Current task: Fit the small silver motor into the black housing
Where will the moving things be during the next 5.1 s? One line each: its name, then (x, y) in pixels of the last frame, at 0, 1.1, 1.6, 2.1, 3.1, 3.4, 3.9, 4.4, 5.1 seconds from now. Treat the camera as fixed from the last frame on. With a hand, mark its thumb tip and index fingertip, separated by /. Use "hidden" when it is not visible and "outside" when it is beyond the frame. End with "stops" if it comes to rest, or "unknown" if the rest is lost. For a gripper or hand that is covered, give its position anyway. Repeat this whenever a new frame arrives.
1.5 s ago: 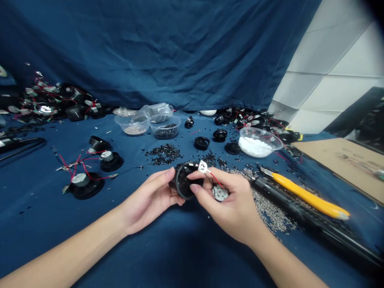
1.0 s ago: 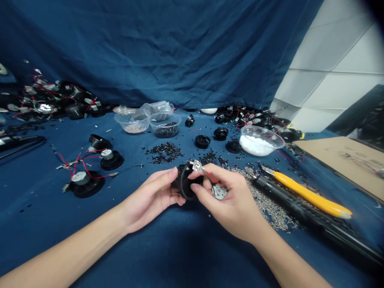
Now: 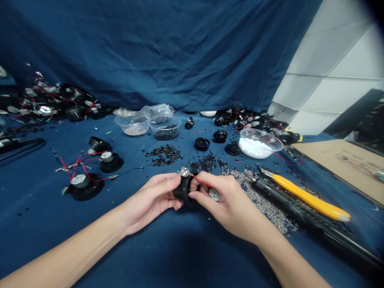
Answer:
round black plastic housing: (185, 190) (177, 183) (190, 208) (190, 207) (191, 202) (198, 203) stops
small silver motor with wires: (214, 194) (245, 175) (319, 181) (261, 185) (195, 191) (199, 192) (206, 196) (202, 197) (202, 199)
left hand: (185, 180)/(192, 183) (174, 174)/(178, 168) (193, 214)/(193, 203) (194, 220)/(194, 203) (191, 216)/(194, 188) (192, 216)/(196, 195) (197, 219)/(200, 195) (205, 221)/(205, 194) (204, 222)/(200, 203)
right hand: (192, 194)/(197, 200) (225, 160)/(229, 161) (304, 149)/(303, 153) (236, 151)/(239, 135) (191, 202)/(184, 164) (193, 201)/(189, 185) (206, 202)/(201, 186) (204, 204)/(196, 192) (199, 206)/(196, 198)

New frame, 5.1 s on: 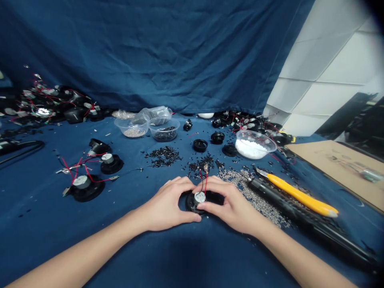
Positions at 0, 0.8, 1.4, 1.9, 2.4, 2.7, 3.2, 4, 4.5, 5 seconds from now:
round black plastic housing: (197, 203) (197, 195) (200, 216) (199, 214) (199, 219) (202, 224) (201, 220) (201, 221) (184, 186) (170, 162)
small silver motor with wires: (200, 198) hidden hidden hidden hidden hidden hidden hidden hidden (173, 178)
left hand: (202, 220)/(198, 202) (208, 202)/(211, 175) (224, 233)/(227, 201) (224, 228)/(221, 202) (219, 230)/(220, 204) (220, 236)/(222, 210) (219, 231)/(221, 207) (223, 227)/(225, 203) (212, 199)/(201, 167) (184, 162)/(186, 147)
right hand: (198, 205)/(194, 197) (208, 199)/(201, 173) (199, 215)/(198, 221) (202, 213)/(206, 228) (202, 211)/(201, 223) (202, 214)/(199, 224) unknown

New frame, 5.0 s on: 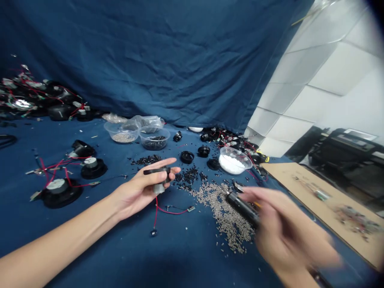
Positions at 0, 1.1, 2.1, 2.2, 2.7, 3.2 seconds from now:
round black plastic housing: (157, 172) (166, 186) stops
small silver motor with wires: (158, 188) (164, 203) stops
left hand: (171, 174)/(175, 159) (180, 189)/(186, 175) stops

